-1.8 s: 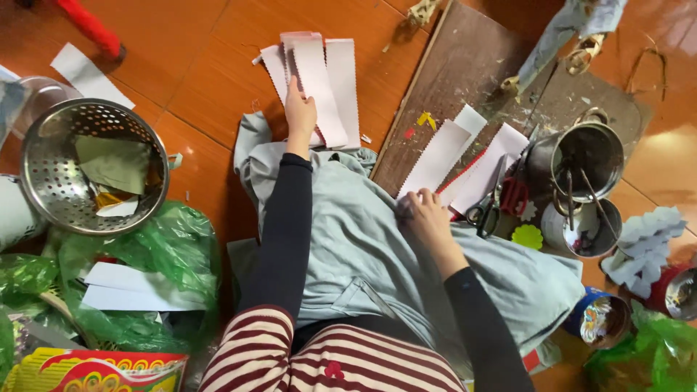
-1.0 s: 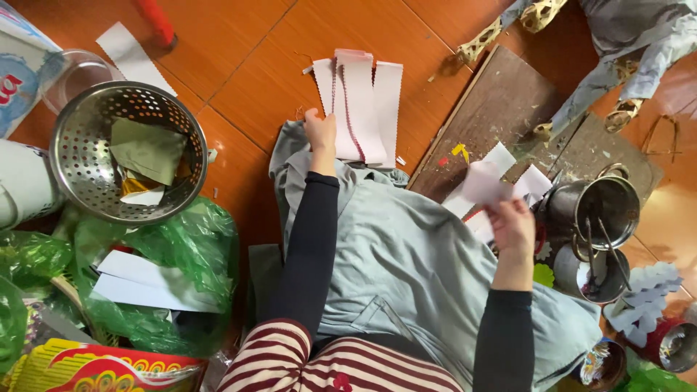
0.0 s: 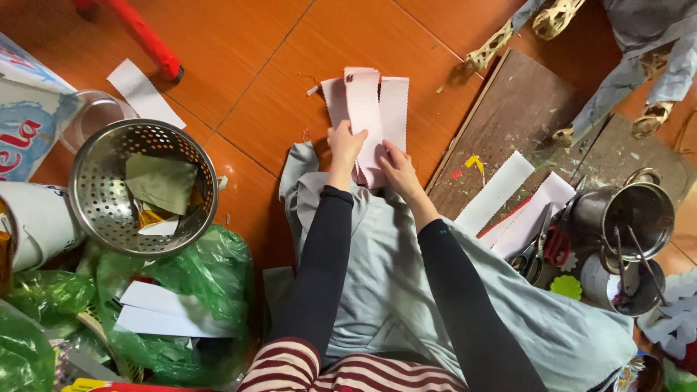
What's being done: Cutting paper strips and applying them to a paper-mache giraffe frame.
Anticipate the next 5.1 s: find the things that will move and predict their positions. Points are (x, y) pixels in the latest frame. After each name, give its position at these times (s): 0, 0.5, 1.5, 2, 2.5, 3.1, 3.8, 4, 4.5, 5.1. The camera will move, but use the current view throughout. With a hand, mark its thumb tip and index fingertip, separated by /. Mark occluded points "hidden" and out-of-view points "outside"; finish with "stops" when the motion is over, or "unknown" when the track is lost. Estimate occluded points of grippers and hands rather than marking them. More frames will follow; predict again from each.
stack of pale pink paper strips: (365, 122) (363, 125) (399, 127) (402, 130) (405, 125) (306, 108) (258, 130) stops
folded zigzag-edged pink paper strip: (365, 122) (385, 125) hidden hidden hidden hidden hidden hidden hidden hidden
long white-backed paper strips: hidden hidden (351, 118) (356, 116) (372, 111) (263, 146) (426, 188) (445, 258) (464, 320) (333, 330)
left hand: (364, 130)/(349, 122) (381, 138)/(368, 106) (345, 128)/(333, 113) (394, 134)/(386, 107) (368, 134)/(340, 114) (256, 147)/(253, 145) (414, 204)/(423, 169) (436, 268)/(452, 232) (476, 333)/(492, 322) (342, 305)/(327, 303)
right hand: (380, 159)/(382, 141) (392, 144)/(394, 132) (404, 153)/(414, 132) (411, 147)/(416, 137) (400, 161)/(415, 137) (324, 144)/(323, 135) (497, 195)/(512, 160) (499, 238)/(528, 217) (495, 329)/(502, 329) outside

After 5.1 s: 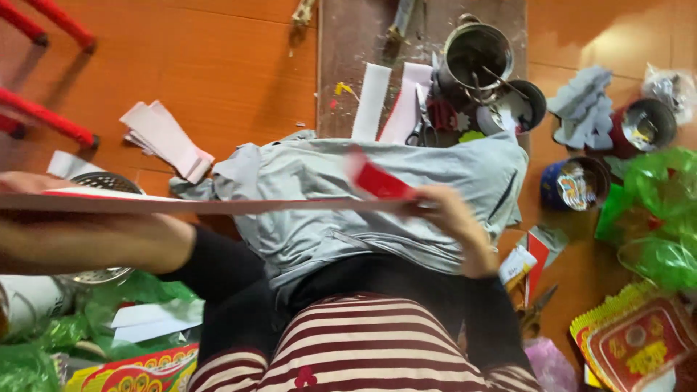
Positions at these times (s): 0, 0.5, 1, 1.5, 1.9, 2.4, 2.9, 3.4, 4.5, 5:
long white-backed paper strips: (218, 203) (447, 245) (443, 279) stops
paper-mache giraffe frame: (401, 16) (401, 16) (401, 16) outside (294, 0) (245, 28) (247, 27) outside outside (309, 3)
left hand: (160, 139)/(147, 142) (345, 173)/(334, 157) (283, 164)/(284, 158) (260, 172)/(260, 171) (261, 168)/(261, 170) (265, 153)/(265, 156) (295, 99)/(290, 92) (293, 93)/(301, 92) (280, 93)/(294, 94) (237, 51)/(254, 60)
right hand: (416, 214)/(413, 205) (554, 289)/(567, 283) (433, 87)/(430, 79) outside (348, 27)/(347, 26) (321, 135)/(323, 118) (333, 130)/(327, 128) (306, 95)/(303, 87) (287, 88)/(285, 88) (345, 85)/(341, 74)

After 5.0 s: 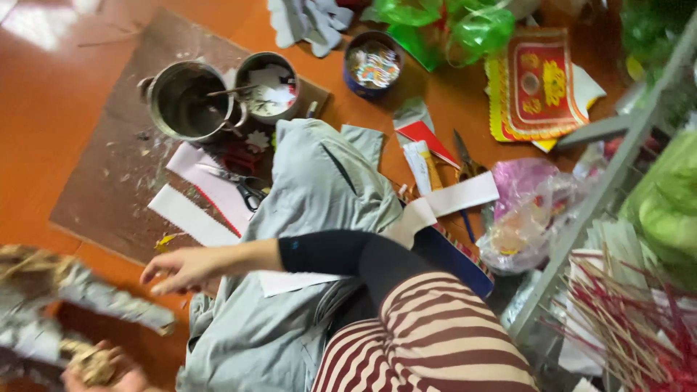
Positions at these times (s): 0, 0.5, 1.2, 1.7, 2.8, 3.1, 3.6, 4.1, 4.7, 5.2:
paper-mache giraffe frame: (38, 299) hidden hidden hidden hidden hidden (93, 371) stops
black paper sheet: hidden hidden hidden outside outside outside outside (433, 3) (208, 251) outside
whitish plastic bag: (555, 7) (555, 7) (555, 7) outside hidden hidden outside hidden hidden hidden
left hand: (74, 380)/(93, 361) (136, 272)/(138, 256) (332, 115)/(328, 109) (336, 118)/(333, 113) (336, 113)/(335, 109) (334, 115)/(332, 111) (331, 121)/(328, 116) (374, 186)/(372, 160) (252, 253)/(255, 235) (251, 303)/(254, 282)
right hand: (154, 292)/(143, 283) (421, 74)/(416, 71) (494, 93)/(509, 88) (520, 14)/outside (519, 53)/(534, 48) (501, 43)/(520, 37) (558, 9)/(562, 7) (418, 115)/(414, 107) (347, 280)/(314, 283) (281, 304)/(277, 294)

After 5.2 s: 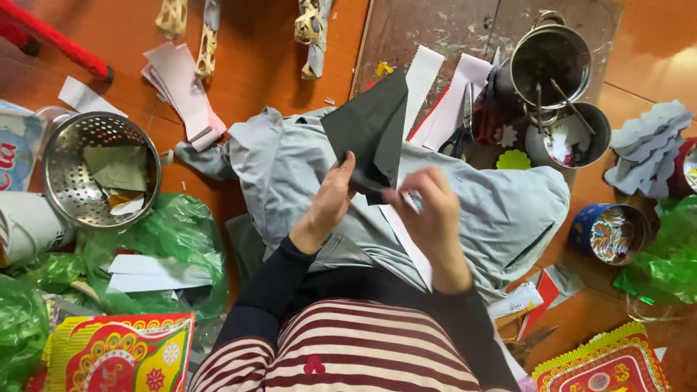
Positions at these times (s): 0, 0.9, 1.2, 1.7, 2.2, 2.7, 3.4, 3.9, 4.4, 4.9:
paper-mache giraffe frame: (256, 16) (256, 16) (256, 16) (256, 16) outside outside (347, 23) (347, 23) (347, 23) (361, 29)
black paper sheet: (370, 133) (357, 144) (339, 149) (351, 122) (369, 119) (362, 120) (356, 153) (368, 147) (384, 115) (382, 107)
black paper sheet: hidden hidden (348, 175) (190, 228) (215, 245) stops
left hand: (348, 155)/(364, 152) (339, 154)/(343, 152) (347, 175)/(351, 172) (151, 208)/(141, 197) (305, 5)/(287, 6) (352, 105)/(362, 107) (341, 162)/(332, 142) (329, 146)/(352, 145) (338, 149)/(359, 149) (369, 134)/(361, 122)
right hand: (390, 202)/(402, 197) (369, 178)/(387, 178) (345, 189)/(358, 179) (407, 157)/(416, 156) (421, 155)/(428, 144) (410, 155)/(409, 140) (397, 165)/(399, 149) (401, 163)/(406, 145) (385, 154)/(388, 144) (381, 126)/(385, 133)

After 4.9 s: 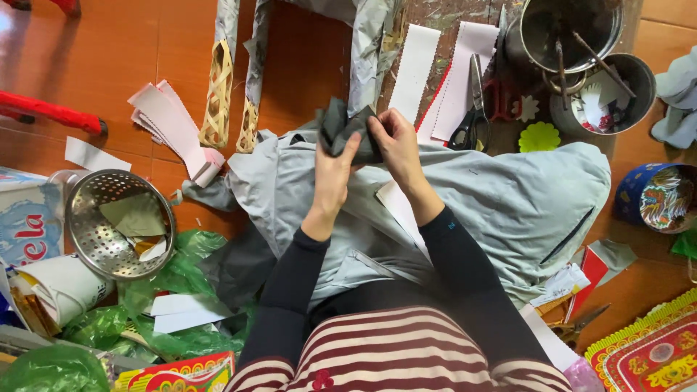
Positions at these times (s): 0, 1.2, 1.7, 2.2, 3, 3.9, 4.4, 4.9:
red and white paper strip: hidden hidden hidden hidden (442, 201) (526, 78) (428, 119) (414, 132)
paper-mache giraffe frame: (327, 13) (317, 14) (314, 12) (314, 21) outside outside outside (314, 10)
black paper sheet: (348, 133) (376, 132) (364, 128) (353, 128) (351, 137) (357, 138) (355, 146) (355, 150)
left hand: (356, 135)/(346, 120) (375, 122)/(363, 98) (370, 110)/(364, 101) (369, 107)/(365, 98) (366, 116)/(359, 107) (367, 119)/(360, 108) (337, 95)/(353, 94) (330, 130)/(338, 135)
right hand: (369, 120)/(375, 127) (380, 151)/(378, 152) (374, 128)/(369, 119) (374, 127)/(369, 101) (446, 191)/(444, 181) (523, 20)/(515, 16) (370, 143)/(351, 114) (354, 154)/(338, 122)

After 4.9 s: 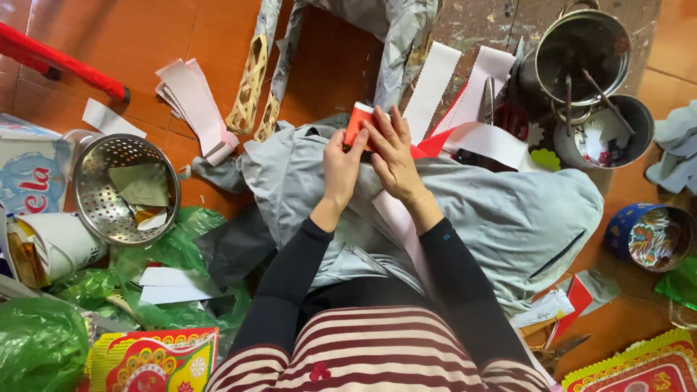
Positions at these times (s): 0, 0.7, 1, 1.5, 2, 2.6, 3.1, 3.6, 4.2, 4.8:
red and white paper strip: (436, 143) (435, 139) (437, 140) (440, 145) (439, 143) (439, 133) (418, 127) (374, 136) (445, 94) (418, 105)
paper-mache giraffe frame: (359, 16) (368, 30) (368, 30) (368, 30) (360, 26) (351, 8) (354, 4) (353, 8) (349, 7) (349, 3)
left hand: (356, 130)/(361, 137) (345, 125)/(356, 138) (352, 131)/(353, 137) (380, 135)/(369, 118) (392, 144)/(376, 126) (374, 133)/(362, 110) (356, 116)/(317, 80) (334, 118)/(344, 118) (437, 123)/(439, 92) (386, 126)/(364, 101)
right hand: (375, 156)/(365, 123) (411, 141)/(408, 134) (409, 141)/(409, 133) (403, 141)/(404, 135) (399, 143)/(398, 138) (386, 93)/(367, 113) (383, 95)/(362, 96) (383, 98)/(360, 97) (405, 125)/(408, 111) (476, 111)/(475, 105)

